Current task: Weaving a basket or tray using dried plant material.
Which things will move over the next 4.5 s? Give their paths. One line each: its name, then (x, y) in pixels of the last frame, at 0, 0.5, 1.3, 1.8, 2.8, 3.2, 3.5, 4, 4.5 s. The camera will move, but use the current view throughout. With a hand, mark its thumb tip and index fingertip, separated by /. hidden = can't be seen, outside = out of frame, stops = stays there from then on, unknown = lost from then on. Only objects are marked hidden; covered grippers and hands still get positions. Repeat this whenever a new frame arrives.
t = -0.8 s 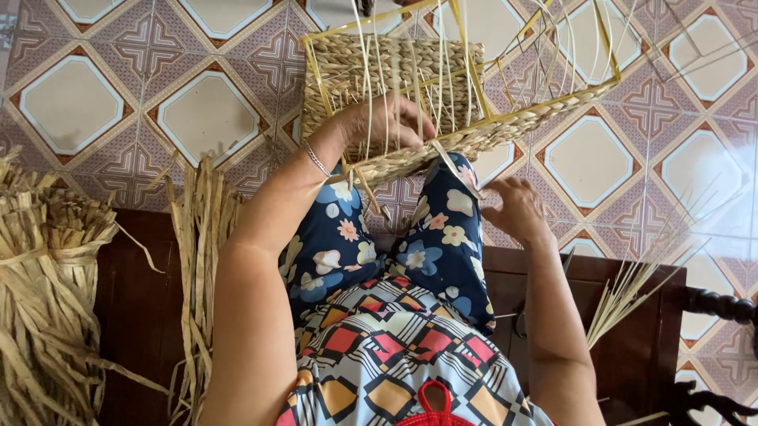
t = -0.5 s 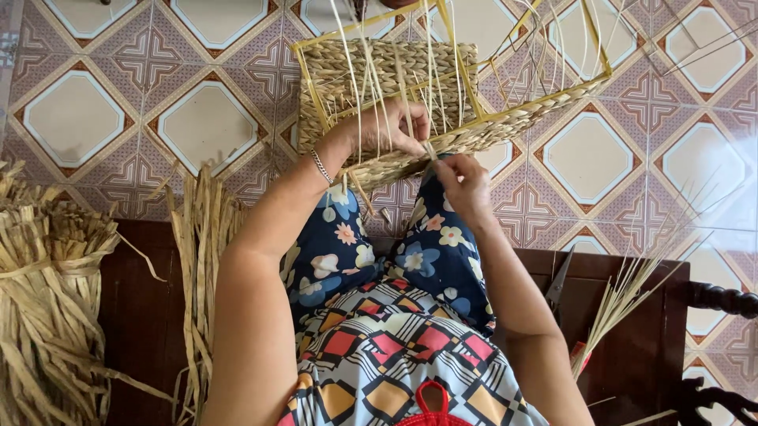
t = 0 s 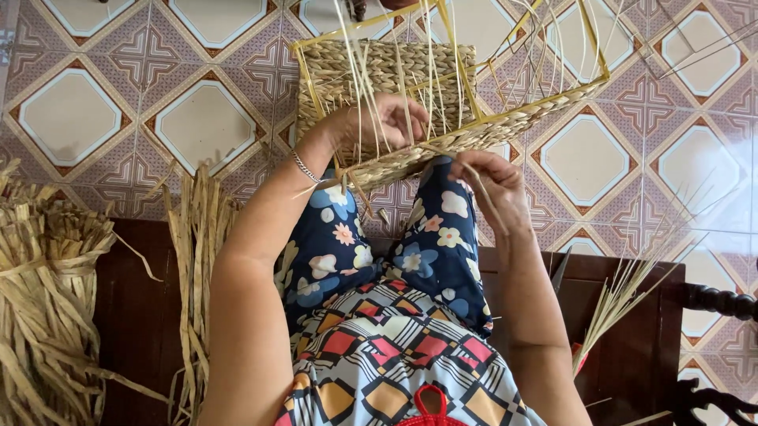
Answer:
flat dried weaving strand: (480, 187) (428, 142) (427, 139) (433, 134) (450, 152) (448, 145) (447, 155) (437, 131) (436, 129)
left hand: (406, 151)/(423, 130) (423, 126)/(415, 75) (431, 120)/(428, 117) (434, 136)/(435, 126) (430, 136)/(433, 135) (434, 124)/(432, 129) (425, 118)/(436, 118) (436, 129)/(427, 88) (430, 121)/(428, 114)
right hand: (463, 169)/(461, 160) (430, 152)/(430, 167) (443, 159)/(442, 142) (442, 155)/(442, 140) (463, 167)/(470, 150) (454, 144)/(467, 154) (463, 169)/(466, 163) (452, 141)/(452, 159) (451, 144)/(449, 140)

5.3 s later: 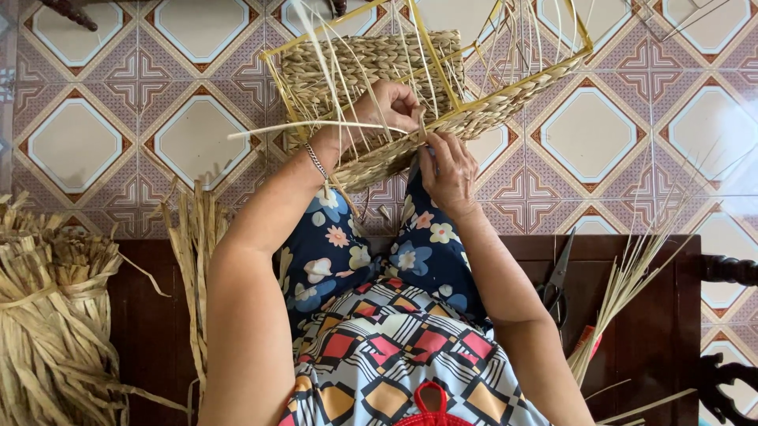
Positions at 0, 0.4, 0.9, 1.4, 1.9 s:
flat dried weaving strand: (420, 122) (412, 127) (443, 153) (427, 141) (426, 142)
right hand: (424, 149)/(426, 135) (420, 142)/(427, 137) (469, 170)/(471, 170) (425, 145)/(434, 153) (433, 149)/(438, 154)

